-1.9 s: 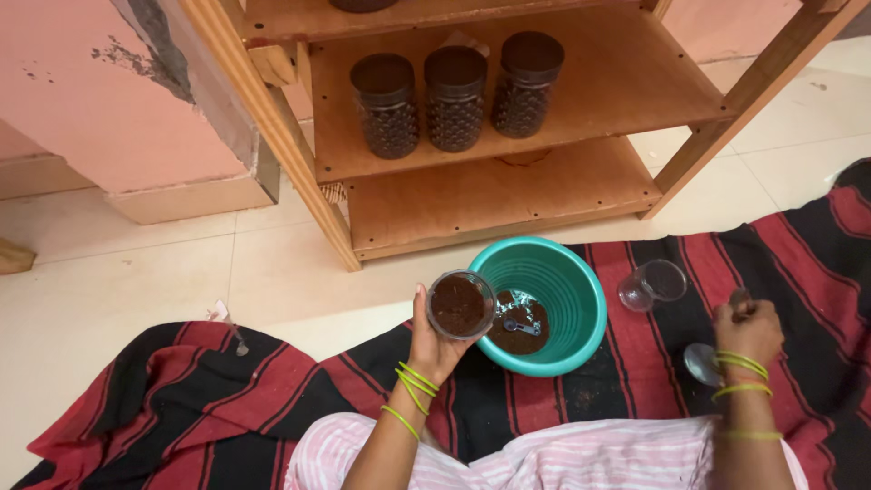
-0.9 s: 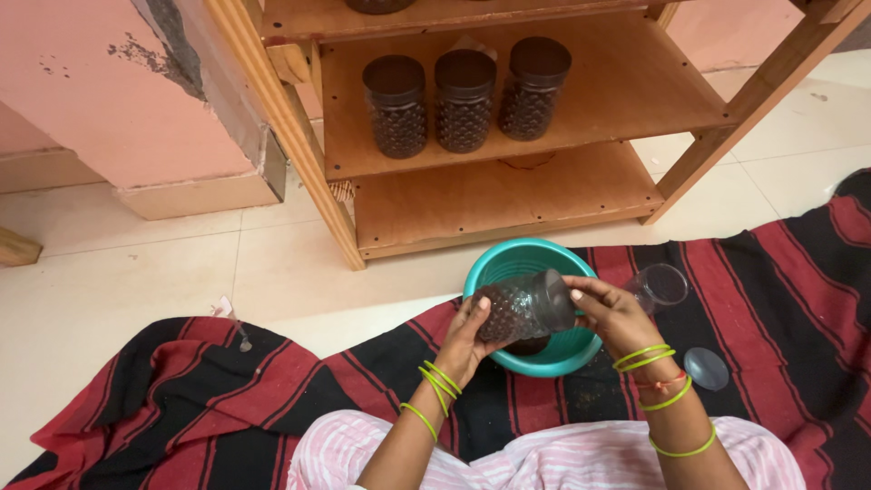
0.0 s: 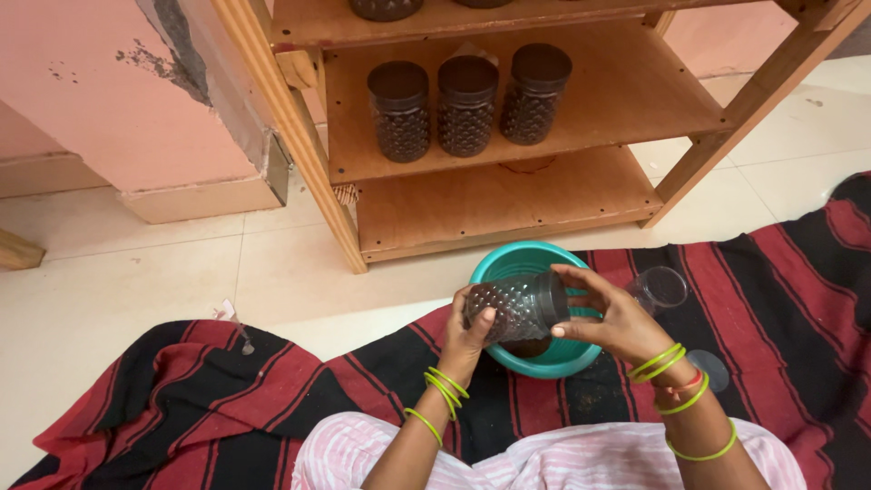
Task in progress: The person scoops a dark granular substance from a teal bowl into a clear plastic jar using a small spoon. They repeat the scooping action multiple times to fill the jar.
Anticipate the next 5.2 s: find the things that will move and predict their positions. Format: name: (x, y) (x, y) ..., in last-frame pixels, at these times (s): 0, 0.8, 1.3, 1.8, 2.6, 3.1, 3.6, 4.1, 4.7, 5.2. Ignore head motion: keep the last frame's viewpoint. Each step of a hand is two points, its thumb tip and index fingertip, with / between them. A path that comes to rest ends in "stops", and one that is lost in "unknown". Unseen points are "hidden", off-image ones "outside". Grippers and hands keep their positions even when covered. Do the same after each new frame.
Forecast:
clear diamond-textured plastic jar: (514, 308) (507, 307) (510, 340) (512, 320) (506, 320) (503, 321) (501, 321) (509, 312) (511, 312) (501, 313)
dark round jar lid: (558, 301) (549, 302) (550, 347) (551, 316) (543, 314) (537, 325) (534, 325) (548, 308) (548, 308) (541, 310)
left hand: (490, 310)/(484, 287) (490, 313)/(472, 277) (475, 306)/(521, 332) (499, 326)/(476, 292) (488, 325)/(471, 291) (463, 300)/(500, 300) (454, 299)/(492, 291) (486, 320)/(474, 274) (489, 325)/(472, 278) (474, 317)/(466, 281)
right hand: (556, 335)/(556, 268) (546, 316)/(551, 264) (528, 373)/(514, 313) (553, 291)/(536, 280) (541, 290)/(525, 283) (520, 342)/(523, 292) (517, 347)/(525, 291) (543, 285)/(530, 274) (548, 277)/(526, 276) (533, 294)/(526, 272)

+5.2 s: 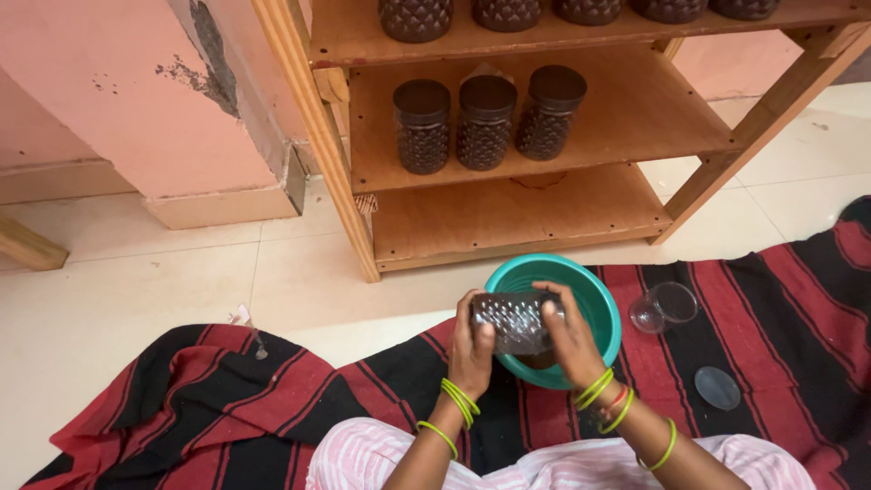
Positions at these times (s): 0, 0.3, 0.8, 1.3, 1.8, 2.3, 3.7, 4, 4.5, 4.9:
dark round jar lid: (554, 320) (558, 324) (561, 324) (560, 321) (566, 333) (566, 333) (552, 341) (570, 323) (557, 335) (571, 322)
left hand: (489, 325)/(480, 291) (475, 313)/(493, 293) (506, 342)/(485, 291) (499, 323)/(480, 286) (487, 311)/(502, 300) (475, 304)/(498, 296) (477, 304)/(501, 299) (506, 338)/(494, 284) (487, 314)/(495, 292) (487, 316)/(494, 289)
right hand: (547, 304)/(539, 283) (542, 324)/(545, 285) (558, 298)/(540, 291) (543, 315)/(540, 286) (538, 353)/(552, 294) (539, 353)/(555, 293) (532, 373)/(534, 320) (552, 318)/(544, 295) (535, 359)/(545, 298) (539, 344)/(553, 285)

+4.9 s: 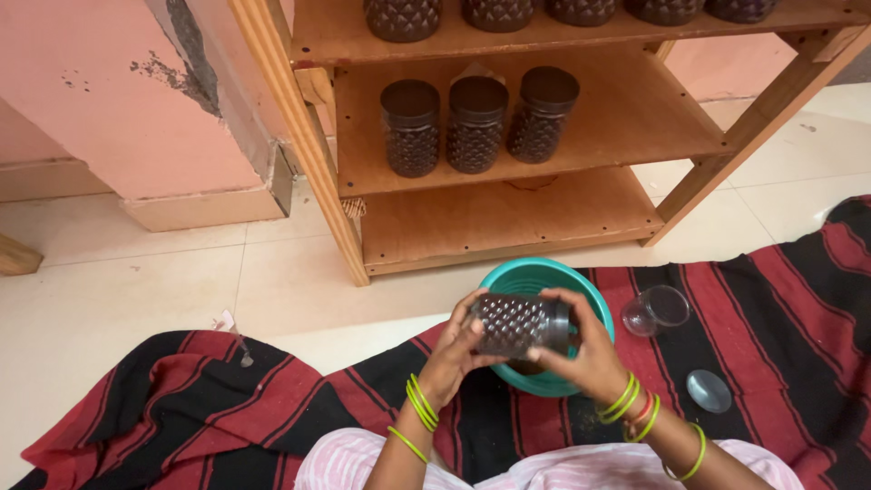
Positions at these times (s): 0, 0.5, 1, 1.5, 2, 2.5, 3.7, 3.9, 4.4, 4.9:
dark round jar lid: (562, 329) (567, 331) (562, 327) (546, 339) (555, 338) (572, 323) (567, 331) (553, 340) (565, 323) (562, 324)
left hand: (477, 322)/(485, 295) (501, 361)/(485, 289) (492, 336)/(481, 286) (487, 325)/(489, 298) (475, 317)/(489, 298) (502, 356)/(486, 288) (507, 366)/(487, 293) (476, 323)/(492, 300) (501, 354)/(481, 289) (506, 362)/(482, 288)
right hand: (530, 352)/(545, 292) (547, 332)/(540, 301) (531, 348)/(544, 296) (524, 373)/(533, 308) (526, 369)/(537, 309) (547, 334)/(547, 295) (547, 326)/(540, 299) (527, 371)/(539, 307) (538, 334)/(544, 294) (546, 317)/(540, 295)

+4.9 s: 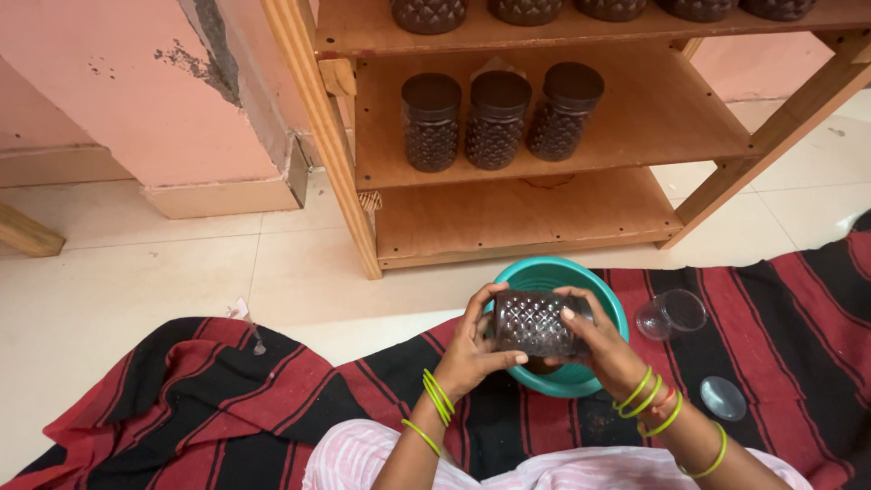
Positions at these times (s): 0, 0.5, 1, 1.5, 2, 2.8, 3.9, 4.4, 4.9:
clear diamond-textured plastic jar: (539, 324) (537, 325) (533, 334) (537, 327) (538, 331) (546, 322) (523, 315) (514, 310) (513, 313)
dark round jar lid: (582, 324) (580, 329) (574, 342) (584, 326) (580, 329) (591, 320) (509, 276) (519, 266) (497, 274)
left hand: (524, 359)/(502, 285) (512, 337)/(504, 288) (497, 318)/(513, 299) (522, 361)/(498, 287) (530, 366)/(509, 293) (523, 358)/(506, 291) (484, 311)/(543, 325) (471, 304)/(521, 303) (486, 319)/(531, 312)
right hand: (566, 316)/(559, 294) (549, 351)/(562, 295) (545, 374)/(554, 312) (559, 334)/(561, 292) (566, 315)/(552, 300) (565, 327)/(564, 287) (553, 286)/(536, 265) (496, 358)/(530, 288) (525, 340)/(531, 306)

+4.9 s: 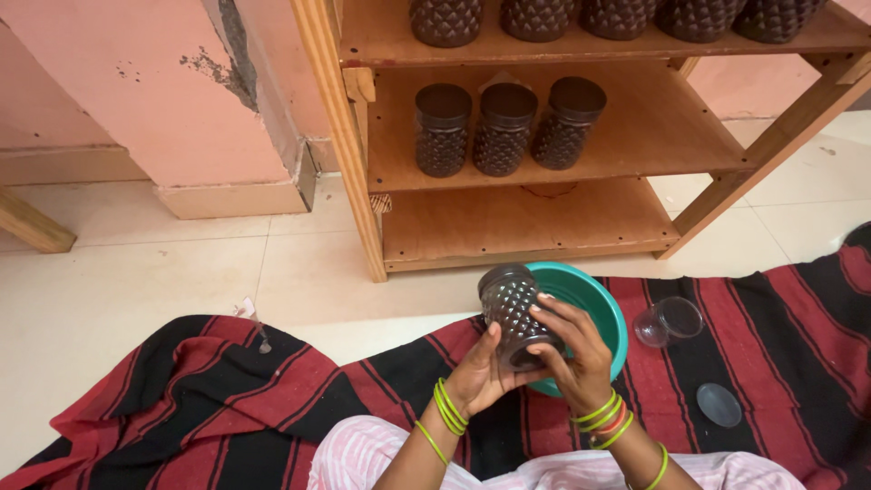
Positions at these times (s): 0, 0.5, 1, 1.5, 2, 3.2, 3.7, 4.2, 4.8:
clear diamond-textured plastic jar: (519, 317) (530, 322) (527, 314) (540, 327) (527, 329) (529, 323) (537, 328) (552, 326) (553, 327)
dark round jar lid: (504, 279) (543, 303) (568, 320) (587, 329) (568, 338) (567, 334) (578, 334) (596, 328) (595, 327)
left hand: (492, 323)/(536, 317) (535, 364)/(506, 288) (494, 319)/(483, 276) (523, 367)/(500, 286) (511, 337)/(501, 288) (495, 319)/(499, 291) (496, 324)/(504, 293) (519, 356)/(501, 289) (523, 363)/(509, 293)
right hand: (531, 345)/(537, 311) (534, 344)/(555, 281) (540, 352)/(567, 279) (581, 323)/(564, 297) (549, 370)/(559, 305) (560, 367)/(566, 297) (568, 369)/(572, 299) (580, 336)/(576, 296) (578, 335)/(575, 293)

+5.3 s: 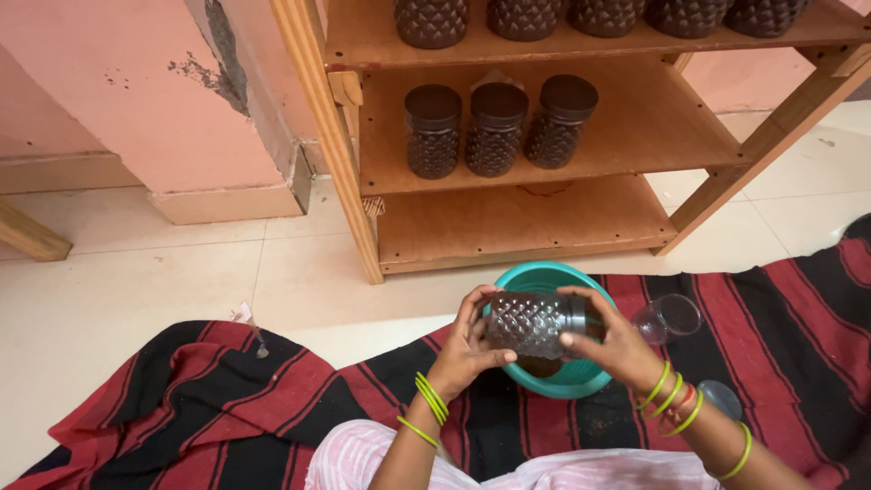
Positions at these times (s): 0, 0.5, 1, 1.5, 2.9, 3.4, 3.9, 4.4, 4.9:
clear diamond-textured plastic jar: (535, 324) (524, 329) (530, 323) (542, 325) (541, 328) (536, 317) (625, 222) (628, 122) (618, 111)
dark round jar lid: (577, 325) (561, 336) (568, 331) (586, 325) (585, 329) (552, 293) (652, 196) (640, 94) (626, 85)
left hand: (513, 359)/(494, 289) (487, 319)/(498, 294) (493, 322)/(502, 297) (518, 362)/(497, 288) (517, 355)/(498, 289) (493, 325)/(523, 312) (478, 313)/(499, 309) (486, 311)/(506, 308) (487, 311)/(506, 306)
right hand: (560, 342)/(561, 289) (550, 372)/(551, 302) (555, 366)/(564, 296) (568, 339)/(568, 291) (570, 348)/(567, 297) (536, 347)/(566, 277) (618, 239)/(635, 209) (600, 133)/(648, 102) (588, 128)/(638, 93)

